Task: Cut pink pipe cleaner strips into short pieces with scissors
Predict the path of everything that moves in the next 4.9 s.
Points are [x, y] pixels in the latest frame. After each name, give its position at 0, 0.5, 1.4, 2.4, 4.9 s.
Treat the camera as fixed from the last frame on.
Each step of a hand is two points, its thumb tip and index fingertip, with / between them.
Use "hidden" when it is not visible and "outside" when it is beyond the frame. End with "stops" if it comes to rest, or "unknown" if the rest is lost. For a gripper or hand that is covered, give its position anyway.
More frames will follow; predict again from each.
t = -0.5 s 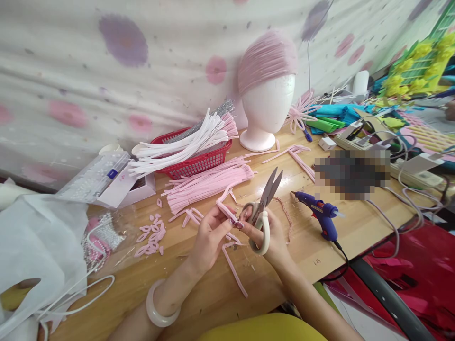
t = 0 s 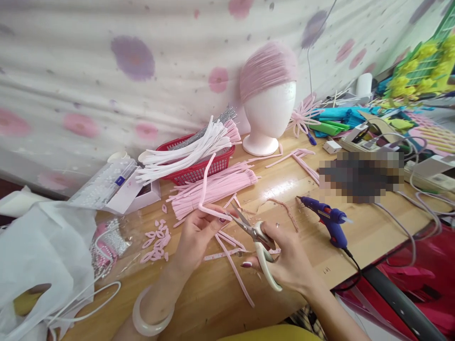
white-handled scissors: [256, 237] [254, 239] [256, 237] [271, 235] [318, 236]
pink pipe cleaner: [202, 202] [208, 202] [211, 215] [194, 210] [257, 150]
left hand: [225, 216]/[224, 215] [232, 221]/[230, 220] [239, 226]/[237, 226] [218, 216]/[218, 214] [256, 184]/[256, 184]
right hand: [243, 257]/[269, 253] [247, 253]/[270, 254] [253, 242]/[269, 250] [280, 242]/[284, 244] [302, 240]/[299, 239]

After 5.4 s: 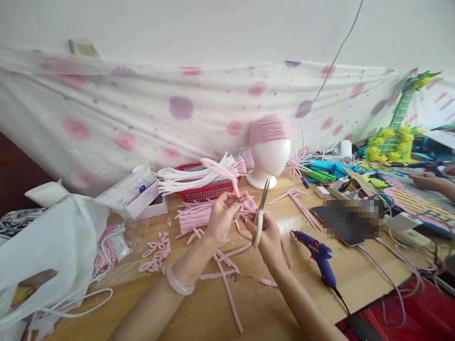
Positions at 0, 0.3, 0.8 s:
white-handled scissors: [261, 210] [289, 202] [286, 210]
pink pipe cleaner: [227, 175] [201, 202] [225, 227]
left hand: [242, 197]/[236, 198] [217, 222]/[216, 217] [222, 254]/[227, 258]
right hand: [244, 217]/[251, 217] [269, 199]/[273, 205] [268, 212]/[270, 217]

